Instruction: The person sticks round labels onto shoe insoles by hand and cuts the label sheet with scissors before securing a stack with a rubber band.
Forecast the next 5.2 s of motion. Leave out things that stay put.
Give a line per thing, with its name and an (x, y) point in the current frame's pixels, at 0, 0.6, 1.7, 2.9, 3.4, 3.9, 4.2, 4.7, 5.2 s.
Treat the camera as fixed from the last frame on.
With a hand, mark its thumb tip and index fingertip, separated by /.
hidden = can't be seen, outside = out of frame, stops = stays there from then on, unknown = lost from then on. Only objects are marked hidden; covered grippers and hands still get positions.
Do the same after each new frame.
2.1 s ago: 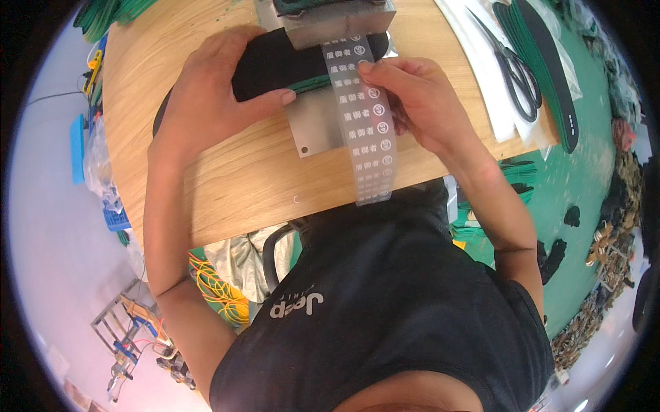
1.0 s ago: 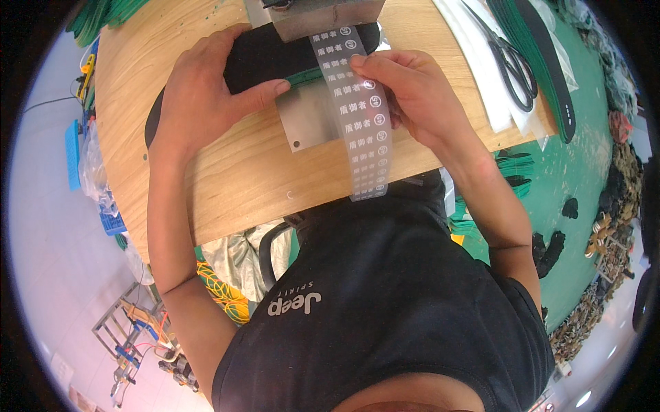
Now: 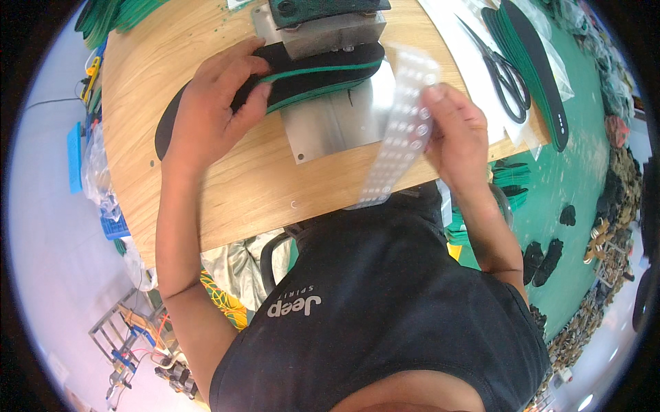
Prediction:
stack of black and green insoles: (266, 80) (249, 83) (255, 90) (236, 86) (241, 85) (242, 86) (257, 82) (263, 81) (235, 90)
translucent strip of printed labels: (402, 129) (370, 126) (361, 133) (353, 148) (355, 150) (356, 150) (351, 157) (383, 125) (339, 145)
left hand: (265, 91)/(262, 61) (218, 86)/(219, 89) (236, 88)/(231, 81) (199, 75)/(203, 71) (214, 76)/(214, 74) (222, 79)/(219, 78) (272, 91)/(252, 55) (279, 99)/(255, 46) (202, 74)/(205, 70)
right hand: (431, 90)/(413, 102) (382, 84)/(376, 105) (365, 82)/(365, 107) (371, 76)/(367, 100) (366, 82)/(366, 106) (367, 84)/(369, 109) (366, 80)/(370, 109) (431, 67)/(412, 74) (366, 75)/(366, 102)

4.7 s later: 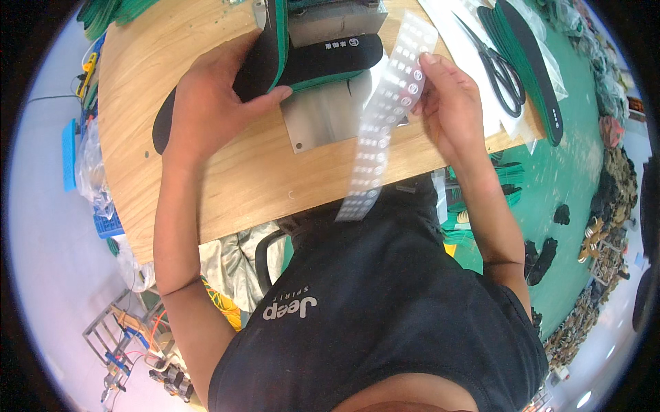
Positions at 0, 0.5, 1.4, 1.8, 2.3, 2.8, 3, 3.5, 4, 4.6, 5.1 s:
stack of black and green insoles: (263, 70) (234, 78) (237, 78) (241, 80) (258, 68) (227, 80) (228, 78) (233, 78) (232, 77) (250, 67) (228, 84)
translucent strip of printed labels: (382, 115) (337, 134) (357, 119) (358, 127) (367, 117) (359, 121) (360, 116) (361, 115) (359, 116) (377, 116) (361, 120)
left hand: (278, 88)/(256, 36) (202, 62)/(204, 58) (208, 64)/(206, 64) (220, 66)/(217, 69) (276, 90)/(253, 45) (190, 60)/(191, 51) (192, 59)/(193, 53) (201, 59)/(199, 55) (207, 59)/(204, 61) (275, 82)/(255, 57) (198, 62)/(196, 49)
right hand: (429, 58)/(410, 65) (365, 65)/(365, 91) (363, 72)/(362, 99) (362, 72)/(362, 97) (383, 72)/(376, 91) (360, 68)/(361, 90) (365, 66)/(366, 90) (359, 71)/(362, 94) (357, 72)/(361, 95) (385, 69)/(379, 92) (359, 74)/(361, 93)

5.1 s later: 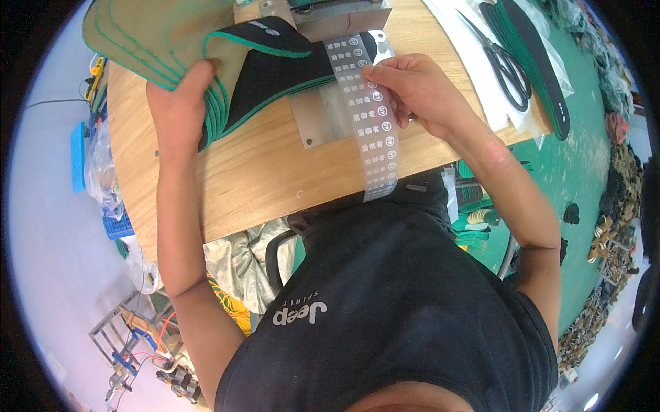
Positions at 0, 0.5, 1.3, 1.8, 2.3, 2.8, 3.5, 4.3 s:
stack of black and green insoles: (237, 82) (238, 81) (268, 67) (232, 83) (231, 80) (232, 81) (252, 68) (231, 84)
translucent strip of printed labels: (369, 115) (368, 112) (381, 121) (365, 116) (362, 118) (363, 114) (384, 106) (360, 119)
left hand: (207, 61)/(205, 49) (212, 59)/(204, 54) (278, 85)/(262, 51) (207, 65)/(202, 52) (197, 61)/(191, 56) (205, 61)/(198, 59) (259, 78)/(244, 66) (209, 65)/(195, 57)
right hand: (366, 70)/(368, 89) (362, 69)/(369, 92) (404, 59)/(396, 79) (370, 63)/(372, 87) (360, 69)/(364, 93) (357, 68)/(364, 93) (403, 63)/(395, 81) (355, 71)/(363, 95)

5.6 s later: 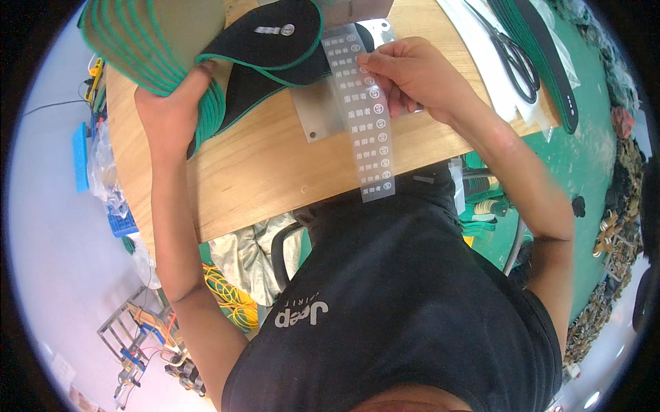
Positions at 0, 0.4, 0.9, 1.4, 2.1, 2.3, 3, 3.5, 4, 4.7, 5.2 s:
stack of black and green insoles: (227, 74) (226, 76) (233, 71) (261, 61) (264, 58) (264, 60) (255, 69) stops
translucent strip of printed labels: (364, 111) (367, 111) (364, 121) (399, 102) (379, 108) (363, 109) (357, 112) (362, 112) stops
left hand: (207, 63)/(194, 57) (197, 64)/(183, 52) (207, 62)/(193, 58) (271, 86)/(244, 34) (270, 85)/(248, 26) (271, 83)/(249, 26) (246, 70)/(234, 44) (243, 68)/(230, 47) (238, 65)/(224, 54) stops
right hand: (366, 57)/(374, 82) (359, 61)/(368, 85) (364, 69)/(376, 94) (421, 59)/(415, 76) (390, 66)/(388, 85) (371, 70)/(371, 92) (357, 71)/(366, 93) (361, 72)/(371, 94) (363, 67)/(373, 92) stops

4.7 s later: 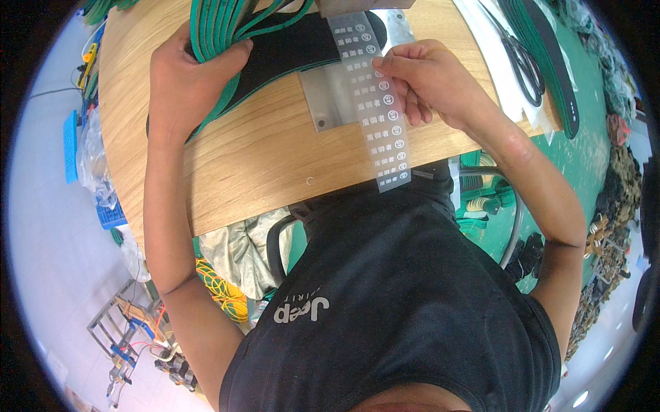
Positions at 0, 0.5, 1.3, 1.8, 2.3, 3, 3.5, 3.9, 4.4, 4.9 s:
stack of black and green insoles: (258, 51) (260, 49) (261, 50) (264, 51) (264, 52) (264, 54) (257, 45) (270, 47) (255, 52) (215, 63)
translucent strip of printed labels: (375, 103) (376, 102) (378, 102) (377, 101) (375, 102) (375, 102) (380, 114) (380, 106) (398, 79) (367, 99)
left hand: (246, 44)/(231, 33) (247, 44)/(231, 33) (245, 45)/(227, 37) (247, 45)/(232, 36) (250, 42)/(235, 34) (252, 44)/(236, 30) (269, 54)/(248, 13) (285, 68)/(262, 2) (239, 53)/(225, 33) (190, 52)/(172, 36)
right hand: (377, 59)/(386, 86) (378, 59)/(388, 87) (379, 60)/(389, 88) (379, 59)/(387, 88) (380, 58)/(387, 87) (377, 59)/(389, 88) (376, 58)/(391, 89) (386, 63)/(392, 88) (417, 44)/(412, 64) (376, 55)/(380, 77)

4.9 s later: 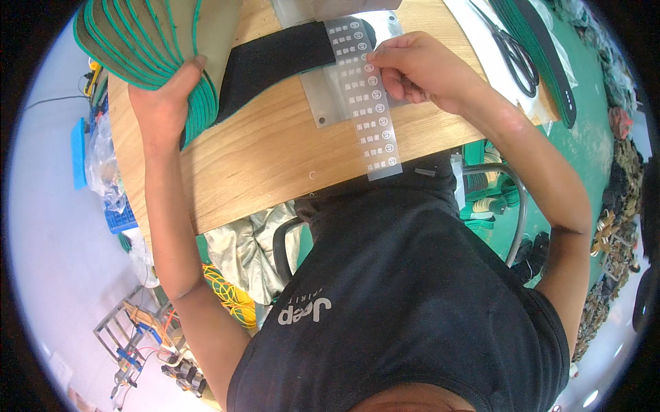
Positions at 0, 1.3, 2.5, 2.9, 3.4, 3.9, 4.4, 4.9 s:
stack of black and green insoles: (222, 67) (222, 67) (224, 67) (227, 68) (231, 70) (239, 66) (201, 104) (152, 109)
translucent strip of printed labels: (365, 97) (367, 102) (371, 103) (376, 109) (375, 110) (418, 73) (437, 62) (437, 62)
stack of black and green insoles: (540, 51) (540, 51) (540, 51) (540, 51) (540, 51) (540, 51) (540, 51) (551, 65)
left hand: (199, 56)/(181, 42) (201, 55)/(178, 44) (204, 57)/(185, 49) (207, 54)/(191, 48) (218, 59)/(201, 50) (236, 80)/(213, 50) (190, 134)/(172, 100) (138, 149)/(120, 117)
right hand: (371, 55)/(376, 75) (369, 60)/(382, 83) (371, 63)/(382, 84) (372, 65)/(382, 85) (373, 66)/(381, 85) (428, 38)/(430, 48) (558, 19)/(555, 28) (537, 42)/(539, 40)

